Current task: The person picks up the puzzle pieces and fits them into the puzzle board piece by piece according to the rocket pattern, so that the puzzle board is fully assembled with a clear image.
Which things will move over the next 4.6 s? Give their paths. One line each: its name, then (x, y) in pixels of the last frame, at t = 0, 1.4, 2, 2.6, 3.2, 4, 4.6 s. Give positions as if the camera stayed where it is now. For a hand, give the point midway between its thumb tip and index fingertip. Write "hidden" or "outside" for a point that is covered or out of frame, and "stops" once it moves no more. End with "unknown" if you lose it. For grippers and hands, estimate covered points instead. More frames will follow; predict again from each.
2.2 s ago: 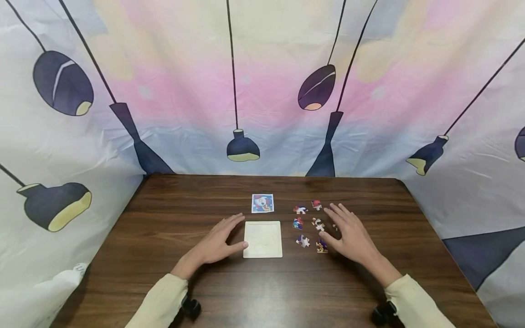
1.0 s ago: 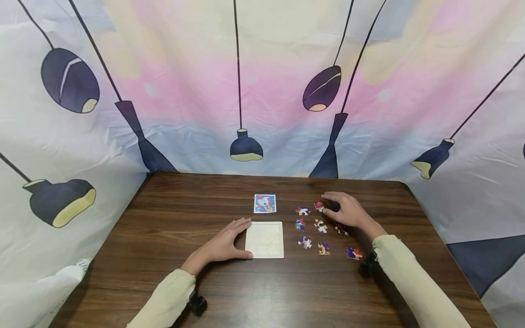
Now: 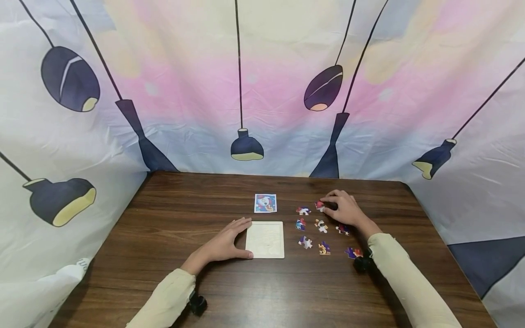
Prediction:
red corner puzzle piece: (320, 206) (321, 204) (309, 206) (288, 217) (268, 225) (258, 228) (256, 229)
right hand: (316, 205) (317, 205) (305, 206) (284, 218) (263, 226) (252, 229) (253, 231)

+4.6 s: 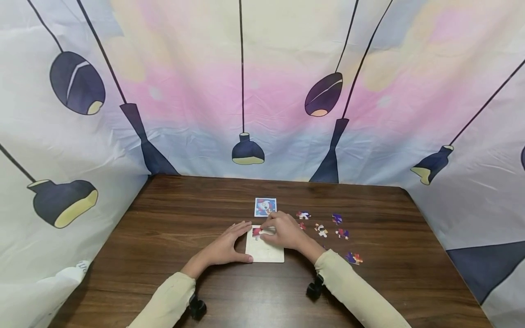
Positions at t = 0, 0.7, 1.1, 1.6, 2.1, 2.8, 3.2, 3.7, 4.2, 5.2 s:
right hand: (253, 234) (252, 232) (264, 223) (292, 214) (301, 213) (299, 215) (298, 216) (299, 216) (299, 216) (295, 212)

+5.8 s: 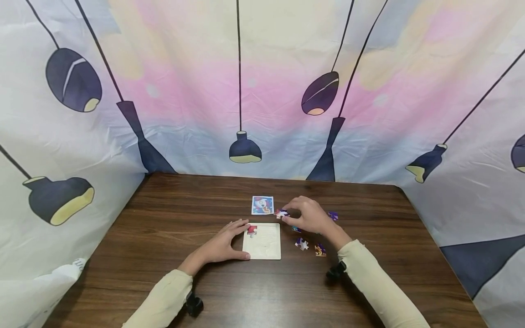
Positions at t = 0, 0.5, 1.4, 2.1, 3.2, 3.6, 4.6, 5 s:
red, white and blue puzzle piece: (281, 214) (269, 222) (262, 228) stops
right hand: (276, 216) (263, 224) (255, 231) (254, 232) (269, 221) (292, 217) (332, 214) (331, 216)

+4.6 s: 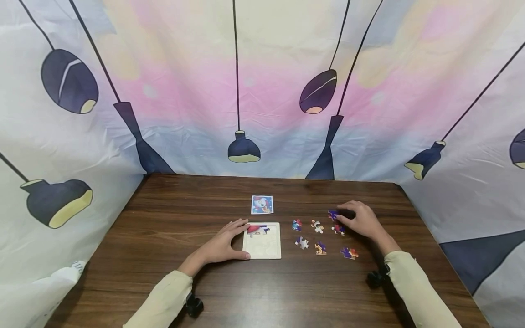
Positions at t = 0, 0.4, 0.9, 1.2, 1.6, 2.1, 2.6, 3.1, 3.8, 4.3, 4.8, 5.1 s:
purple corner puzzle piece: (333, 215) (333, 215) (333, 214) (333, 214) (331, 214) (321, 210) (305, 213) (288, 219) (273, 227) stops
right hand: (331, 213) (331, 214) (329, 215) (329, 216) (328, 214) (317, 210) (301, 213) (284, 220) (268, 228) stops

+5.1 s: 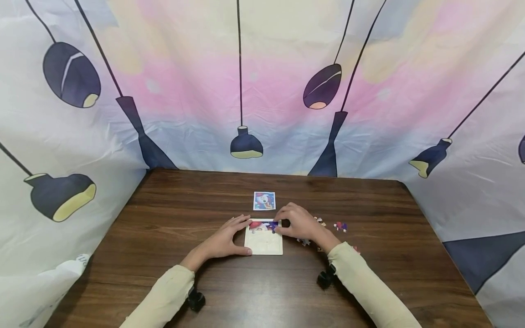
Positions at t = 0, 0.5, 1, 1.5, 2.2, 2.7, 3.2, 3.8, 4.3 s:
right hand: (267, 227) (267, 228) (280, 214) (295, 220) (300, 240) (299, 241) (299, 241) (298, 243) (295, 240)

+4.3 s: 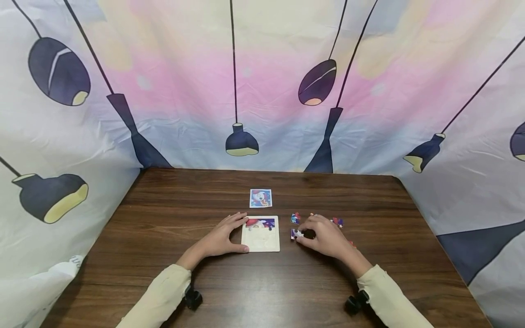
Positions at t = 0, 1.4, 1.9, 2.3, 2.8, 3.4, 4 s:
white and purple puzzle piece: (297, 234) (254, 231) stops
right hand: (291, 237) (248, 233) stops

